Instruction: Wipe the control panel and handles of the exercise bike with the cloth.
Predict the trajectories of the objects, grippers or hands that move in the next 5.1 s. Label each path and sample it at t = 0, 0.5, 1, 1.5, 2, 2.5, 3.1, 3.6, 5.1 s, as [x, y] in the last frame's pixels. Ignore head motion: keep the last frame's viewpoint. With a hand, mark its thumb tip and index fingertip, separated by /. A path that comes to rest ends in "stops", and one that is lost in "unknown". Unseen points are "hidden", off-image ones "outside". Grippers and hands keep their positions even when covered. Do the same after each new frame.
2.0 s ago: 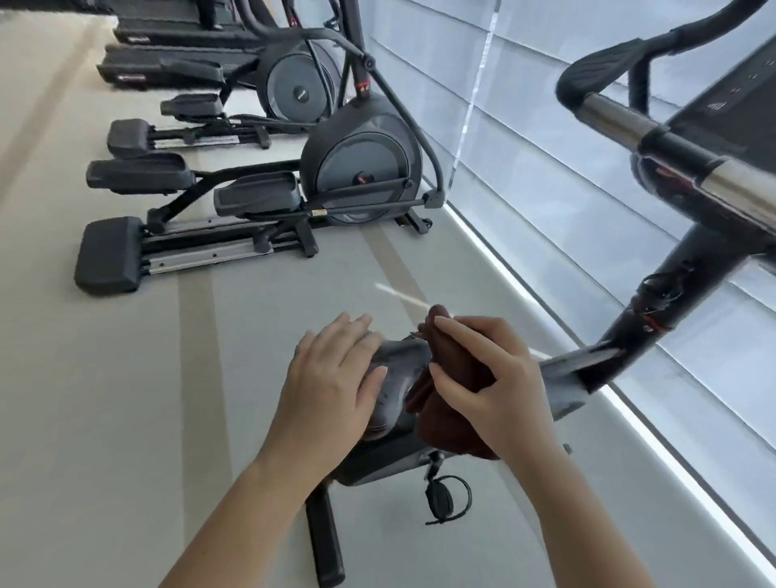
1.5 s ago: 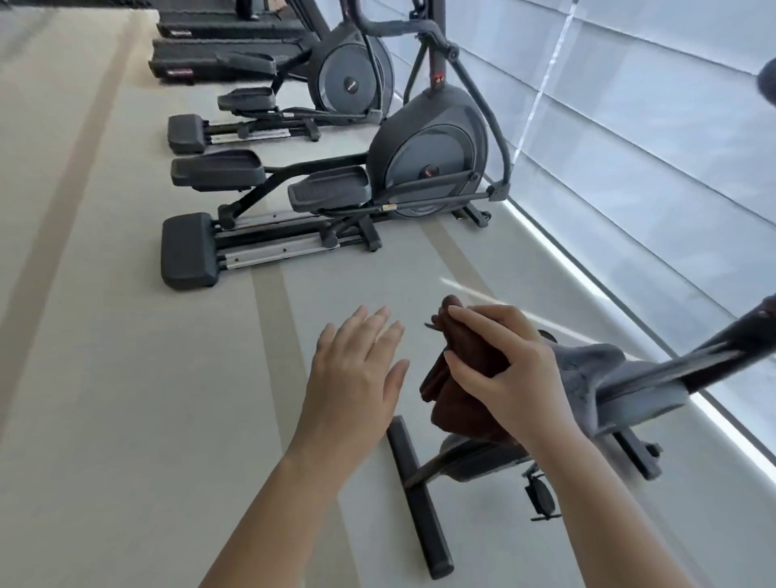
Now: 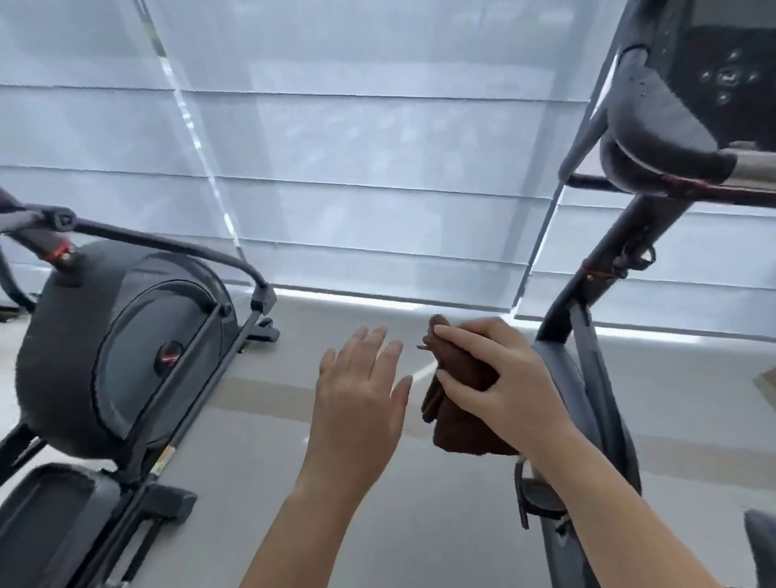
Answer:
brown cleaning cloth: [467, 390] [516, 220] [751, 116] [659, 111] [634, 114] [629, 114] [642, 101] [685, 125] [675, 137]
left hand: [400, 384]/[395, 347] [458, 216]/[463, 184] [608, 120]/[617, 83] [604, 113]/[633, 70] [618, 92]/[651, 75] [620, 97]/[652, 76] [621, 98]/[650, 77] [621, 109]/[647, 78] [622, 111]/[648, 79]
right hand: [441, 373]/[434, 328] [504, 200]/[518, 160] [734, 95]/[768, 45] [636, 101]/[668, 71] [642, 102]/[645, 88] [627, 111]/[630, 96] [637, 91]/[636, 75] [675, 109]/[676, 90] [681, 127]/[691, 94]

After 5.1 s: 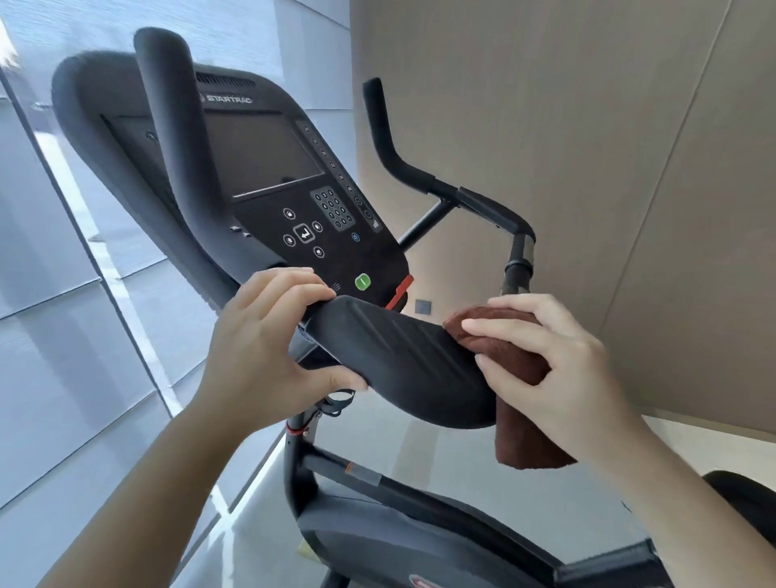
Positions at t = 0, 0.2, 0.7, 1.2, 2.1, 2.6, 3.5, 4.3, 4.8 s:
brown cleaning cloth: [515, 382] [414, 358] [389, 369] [351, 367] [349, 345] [413, 392] [537, 381] [463, 354] [426, 317]
left hand: [378, 372]/[330, 301] [365, 364]/[331, 297] [324, 342]/[325, 284] [304, 333]/[323, 284] [263, 342]/[322, 297] [301, 351]/[319, 300] [375, 389]/[322, 299] [373, 380]/[321, 299] [336, 370]/[306, 280]
right hand: [478, 356]/[462, 321] [377, 337]/[352, 298] [353, 324]/[370, 292] [313, 352]/[348, 271] [309, 332]/[330, 260] [368, 406]/[395, 320] [510, 421]/[487, 340] [409, 357]/[381, 302] [376, 318]/[350, 265]

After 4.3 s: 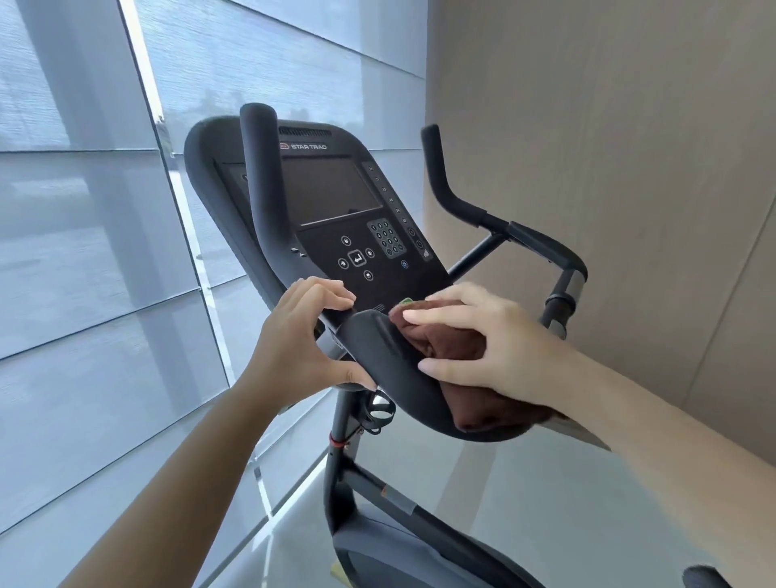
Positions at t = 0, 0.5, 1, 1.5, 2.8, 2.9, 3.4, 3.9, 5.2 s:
brown cleaning cloth: [467, 369] [435, 332] [278, 173] [272, 178] [304, 276] [294, 246] [253, 241] [250, 234] [239, 209]
left hand: [386, 383]/[353, 311] [354, 370]/[341, 294] [272, 260]/[249, 171] [271, 259]/[255, 173] [274, 262]/[253, 181] [272, 262]/[256, 185] [253, 261]/[270, 232] [252, 248]/[264, 223] [244, 235]/[261, 225]
right hand: [417, 366]/[397, 316] [393, 330]/[374, 282] [253, 169]/[257, 113] [242, 176]/[243, 126] [284, 284]/[265, 236] [277, 247]/[271, 193] [256, 249]/[244, 212] [255, 233]/[251, 197] [249, 212]/[239, 164]

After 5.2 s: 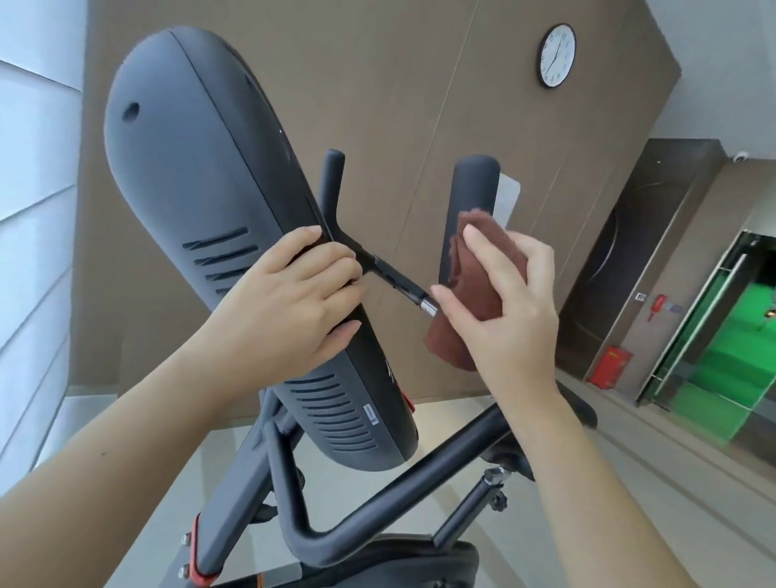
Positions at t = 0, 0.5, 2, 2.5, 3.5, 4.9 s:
brown cleaning cloth: [477, 291] [487, 332] [600, 394] [588, 390] [592, 388] [647, 493]
left hand: [352, 309]/[341, 287] [360, 318]/[354, 290] [557, 388]/[505, 356] [565, 385]/[510, 355] [569, 387]/[505, 358] [609, 484]/[588, 455]
right hand: [435, 286]/[466, 227] [445, 340]/[476, 275] [596, 413]/[564, 356] [574, 398]/[566, 351] [582, 401]/[572, 365] [634, 493]/[630, 446]

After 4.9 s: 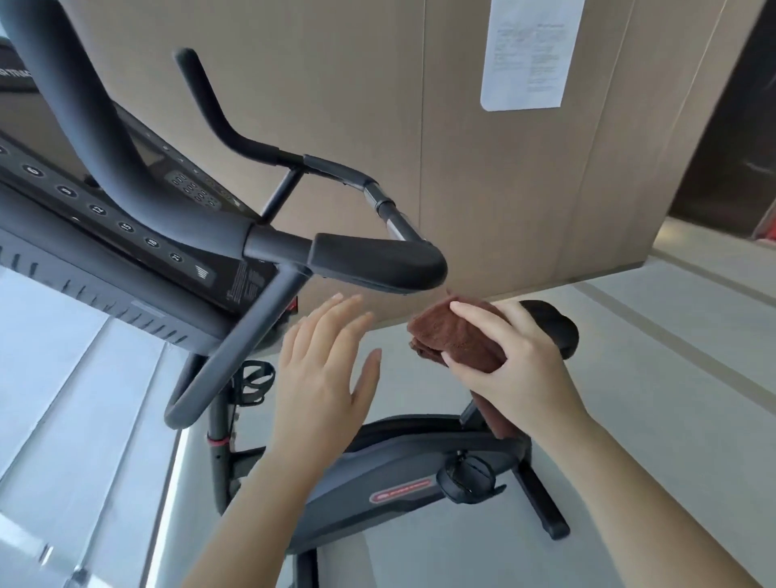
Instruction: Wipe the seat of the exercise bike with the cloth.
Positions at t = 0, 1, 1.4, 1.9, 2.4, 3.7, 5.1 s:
brown cleaning cloth: [467, 352] [662, 366] [586, 326] [532, 319] [508, 325] [532, 303] [552, 318]
left hand: [373, 345]/[366, 317] [583, 355]/[580, 337] [524, 331]/[515, 318] [501, 337]/[491, 325] [497, 340]/[483, 331] [522, 331]/[511, 319] [522, 333]/[511, 321]
right hand: [448, 354]/[452, 301] [646, 367]/[650, 337] [575, 331]/[576, 307] [526, 329]/[523, 309] [516, 335]/[501, 323] [522, 302]/[517, 294] [543, 322]/[539, 310]

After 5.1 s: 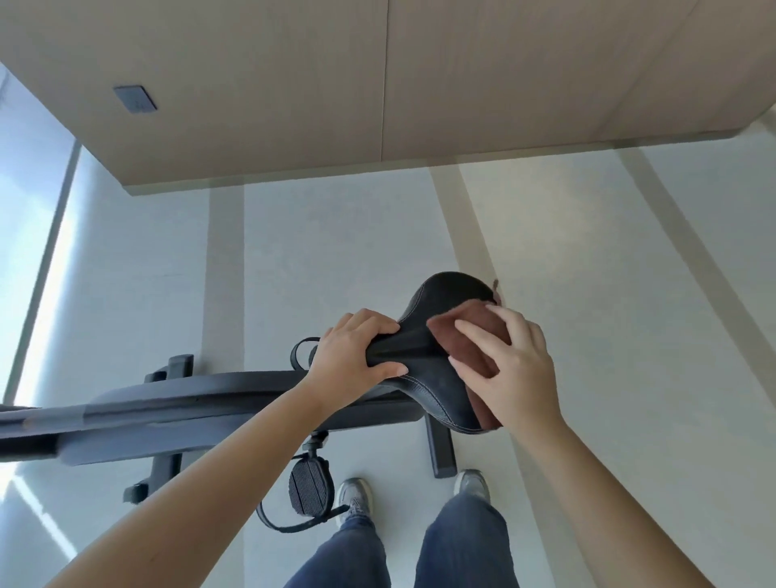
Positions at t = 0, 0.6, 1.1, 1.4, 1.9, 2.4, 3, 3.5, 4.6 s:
brown cleaning cloth: [475, 350] [465, 290] [422, 290] [381, 313] [409, 299] [432, 279] [490, 294] [512, 330] [471, 360]
left hand: [403, 364]/[397, 326] [403, 360]/[378, 319] [399, 358]/[329, 341] [397, 361]/[316, 339] [395, 360]/[334, 333] [405, 354]/[352, 327] [395, 366]/[370, 332] stops
right hand: [454, 354]/[457, 323] [449, 308]/[427, 287] [419, 318]/[386, 318] [370, 339]/[336, 334] [401, 323]/[379, 324] [409, 293]/[394, 285] [470, 286]/[471, 257] [495, 315]/[508, 283] [455, 383]/[452, 346]

